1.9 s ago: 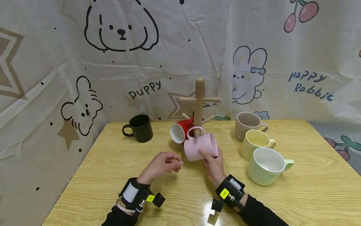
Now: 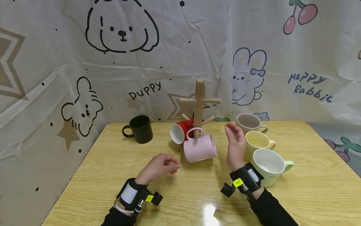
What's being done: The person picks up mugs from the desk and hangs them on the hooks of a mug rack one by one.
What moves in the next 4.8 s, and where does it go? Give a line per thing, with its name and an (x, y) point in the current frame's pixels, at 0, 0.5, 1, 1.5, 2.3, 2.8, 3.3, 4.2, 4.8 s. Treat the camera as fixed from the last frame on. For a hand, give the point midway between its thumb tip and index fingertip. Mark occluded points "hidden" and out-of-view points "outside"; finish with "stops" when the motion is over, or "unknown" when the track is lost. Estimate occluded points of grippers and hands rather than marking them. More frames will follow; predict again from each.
pink mug: (200, 148) (200, 148) (200, 148) (199, 148) (196, 147) (192, 142) (186, 137) (184, 135) (183, 133)
wooden mug rack: (199, 115) (199, 115) (198, 115) (198, 114) (202, 115) (207, 115) (202, 115) stops
red mug with white inside: (181, 131) (181, 131) (181, 131) (181, 131) (189, 123) (211, 125) (212, 128) stops
left hand: (176, 163) (169, 167) (169, 169) (168, 170) (165, 168) stops
right hand: (223, 125) (209, 92) (194, 89) (191, 93) (196, 91) (202, 91) (198, 90) (193, 89) (227, 91)

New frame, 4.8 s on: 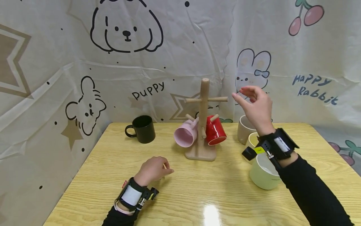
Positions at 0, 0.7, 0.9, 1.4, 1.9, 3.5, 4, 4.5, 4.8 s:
right hand: (231, 92) (244, 135) (237, 142) (224, 158) (216, 170) (219, 176) stops

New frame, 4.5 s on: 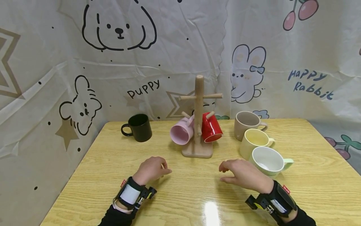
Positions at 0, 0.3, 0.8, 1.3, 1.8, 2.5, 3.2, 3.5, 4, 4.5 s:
black mug: (140, 127) (140, 127) (140, 127) (140, 127) (140, 127) (140, 129) (138, 132) (138, 137) (155, 147) (182, 159)
left hand: (166, 170) (166, 170) (164, 168) (144, 139) (119, 126) (125, 132) (124, 132) (123, 135) (138, 144) (162, 153)

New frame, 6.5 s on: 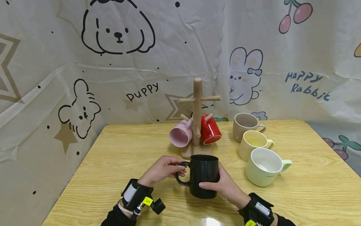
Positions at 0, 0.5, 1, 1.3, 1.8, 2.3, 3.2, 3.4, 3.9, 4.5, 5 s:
black mug: (204, 176) (205, 178) (209, 169) (211, 154) (210, 151) (208, 151) (202, 149) (202, 149) (202, 149) (202, 149) (198, 149)
left hand: (182, 165) (182, 165) (174, 161) (175, 162) (176, 164) (177, 165) (179, 167) stops
right hand: (199, 167) (198, 168) (203, 162) (206, 151) (205, 147) (202, 147) (202, 148) (203, 148) (204, 147) (217, 143) (223, 138)

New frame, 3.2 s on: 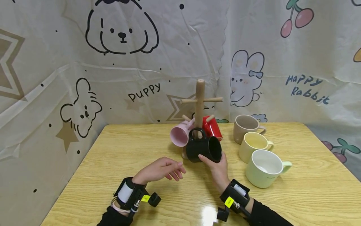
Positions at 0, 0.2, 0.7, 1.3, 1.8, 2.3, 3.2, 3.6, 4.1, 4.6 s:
left hand: (180, 167) (180, 167) (181, 168) (180, 168) (179, 168) (177, 166) (169, 165) (168, 166) stops
right hand: (203, 149) (204, 149) (205, 148) (218, 144) (224, 139) (228, 132) (224, 152) (234, 153) (273, 153) (277, 161)

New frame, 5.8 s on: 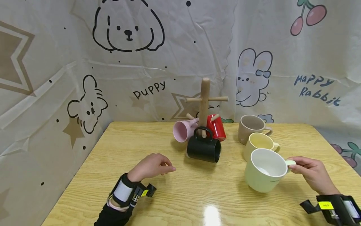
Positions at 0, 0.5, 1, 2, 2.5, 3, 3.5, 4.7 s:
pale green ribbed mug: (266, 170) (234, 171) (205, 170) (201, 175) (200, 173) (199, 172) (197, 172) (178, 138)
left hand: (171, 167) (171, 167) (171, 167) (172, 167) (181, 151) (196, 162) (195, 163) (174, 132)
right hand: (278, 161) (251, 157) (226, 158) (217, 161) (217, 161) (215, 161) (214, 161) (236, 144)

